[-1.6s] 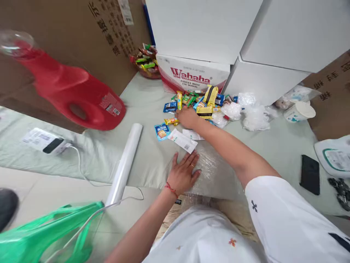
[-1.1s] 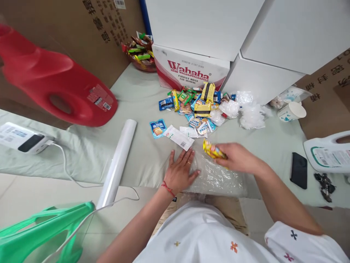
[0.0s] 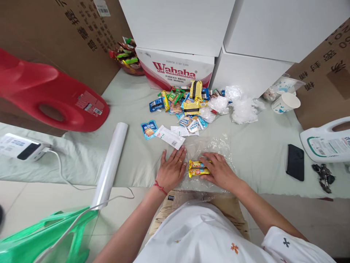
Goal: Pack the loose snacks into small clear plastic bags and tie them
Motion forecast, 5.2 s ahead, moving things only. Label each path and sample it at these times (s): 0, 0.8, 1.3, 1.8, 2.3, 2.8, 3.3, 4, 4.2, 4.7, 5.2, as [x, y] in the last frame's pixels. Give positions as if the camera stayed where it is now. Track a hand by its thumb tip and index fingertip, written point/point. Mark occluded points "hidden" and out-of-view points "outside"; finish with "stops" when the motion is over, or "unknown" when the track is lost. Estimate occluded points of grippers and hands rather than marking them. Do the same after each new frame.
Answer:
pair of yellow snack bars: [200, 169] [203, 169] [203, 169] [203, 169] [203, 169] [203, 166] [204, 166] [199, 164] [199, 164] [205, 168] [209, 167]
single yellow snack bar: hidden [204, 101] [215, 88] [199, 165] [204, 162] [202, 162] [203, 161] [198, 160] [198, 160] [204, 161] [209, 162]
clear plastic wrap sheet: [209, 163] [209, 163] [209, 163] [209, 163] [207, 164] [205, 174] [207, 174] [196, 171] [193, 166] [199, 167] [214, 168]
right hand: [202, 177]/[200, 160] [206, 104]/[204, 102] [212, 89]/[214, 86] [203, 174]/[200, 165] [207, 144]/[205, 141] [219, 183]/[216, 179] [223, 192]/[216, 192] [208, 154]/[205, 155] [207, 155]/[205, 156] [209, 158]/[207, 160] [223, 163]/[226, 165]

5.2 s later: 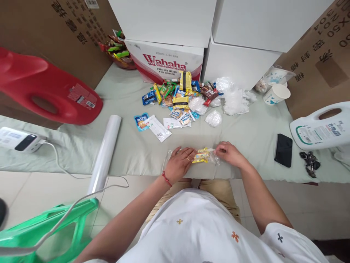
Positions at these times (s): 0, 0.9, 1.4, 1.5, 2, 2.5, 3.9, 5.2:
pair of yellow snack bars: [200, 156] [191, 156] [190, 158] [190, 158] [195, 156] [194, 154] [197, 146] [290, 67]
single yellow snack bar: [201, 152] [192, 153] [191, 154] [191, 154] [192, 153] [193, 151] [197, 143] [289, 65]
clear plastic wrap sheet: [203, 156] [193, 156] [186, 160] [186, 160] [195, 158] [193, 154] [198, 146] [290, 67]
left hand: [192, 160]/[198, 152] [182, 159]/[185, 143] [169, 160]/[169, 163] [173, 157]/[169, 160] [193, 154]/[194, 151] [183, 153]/[187, 148] [176, 152]/[176, 140] [182, 158]/[176, 170]
right hand: [213, 151]/[216, 154] [192, 164]/[192, 151] [194, 162]/[188, 153] [195, 162]/[188, 153] [193, 167]/[194, 150] [197, 162]/[191, 152] [198, 155]/[197, 141] [309, 59]/[288, 73]

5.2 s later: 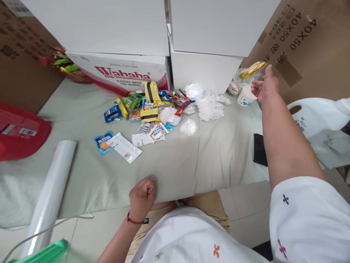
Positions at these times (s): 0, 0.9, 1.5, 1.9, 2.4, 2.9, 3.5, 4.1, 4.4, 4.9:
crumpled clear plastic wrap sheet: [189, 127] [180, 160] [217, 147] [197, 158] [197, 164] [188, 170] [184, 171] [177, 170] [175, 175] [168, 178]
small wad of clear plastic: hidden hidden [183, 108] [169, 99] stops
left hand: [154, 180]/[147, 197] [174, 176]/[172, 169] [191, 135]/[181, 128] [198, 161]/[196, 167] [190, 165]/[189, 174] [161, 163]/[172, 166] [170, 166]/[171, 172] [153, 164]/[158, 168] [153, 166]/[160, 168] [143, 158]/[150, 156]
right hand: [266, 63]/[252, 77] [183, 162]/[187, 164] [223, 164]/[225, 166] [203, 177]/[198, 175] [199, 169]/[198, 169] [204, 172]/[203, 172] [207, 166]/[206, 163] [216, 166]/[219, 167] [193, 156]/[194, 137] [194, 168]/[198, 172]

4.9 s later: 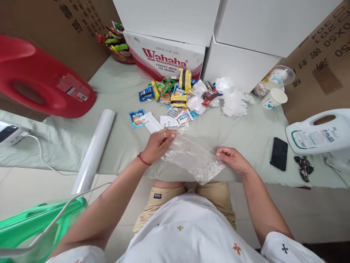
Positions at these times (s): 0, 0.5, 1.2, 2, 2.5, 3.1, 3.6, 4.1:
crumpled clear plastic wrap sheet: [193, 158] [193, 154] [200, 149] [207, 155] [203, 158] [200, 158] stops
white and blue biscuit packet: [183, 118] [183, 118] [183, 118] [183, 118] [183, 118] [191, 120] [198, 153] [198, 153]
white and blue biscuit packet: [174, 112] [174, 112] [174, 112] [174, 112] [174, 112] [174, 112] [174, 112] [180, 121]
left hand: [176, 135]/[178, 135] [205, 158]/[200, 172] [176, 159]/[172, 161] [190, 160]/[189, 144] [181, 157]/[180, 142] stops
right hand: [217, 154]/[218, 159] [214, 157]/[212, 160] [231, 154]/[230, 157] [244, 166]/[242, 165] [213, 146]/[209, 144] [194, 128]/[194, 115] [184, 130]/[186, 125] [178, 128]/[180, 120]

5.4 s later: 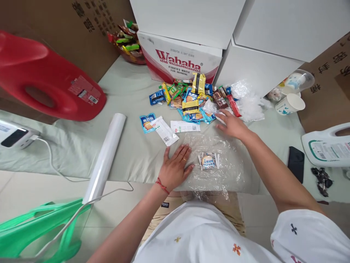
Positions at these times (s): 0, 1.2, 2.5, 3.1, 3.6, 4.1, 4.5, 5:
crumpled clear plastic wrap sheet: [213, 164] [213, 164] [211, 168] [211, 167] [212, 170] [209, 171] [202, 162] [209, 158]

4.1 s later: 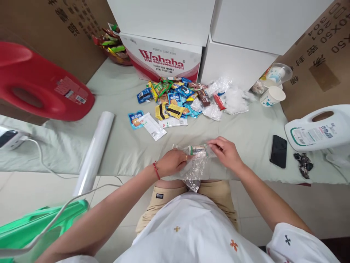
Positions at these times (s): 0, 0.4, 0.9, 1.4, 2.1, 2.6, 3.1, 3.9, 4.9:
crumpled clear plastic wrap sheet: [197, 162] [190, 155] [197, 151] [201, 152] [193, 150] [193, 149] [196, 150] [190, 149] [193, 152]
left hand: [185, 161]/[195, 161] [176, 161]/[180, 145] [172, 146]/[170, 146] [192, 158]/[201, 151] [192, 163]/[204, 155] [177, 155]/[173, 152] [193, 149]/[195, 149] [193, 151]/[189, 138] [198, 158]/[198, 146]
right hand: [210, 146]/[206, 146] [207, 143]/[203, 145] [211, 144]/[209, 143] [217, 150]/[218, 149] [203, 142]/[204, 144] [187, 166]/[187, 149] [192, 170]/[186, 157] [198, 151]/[191, 141] [200, 161]/[194, 149]

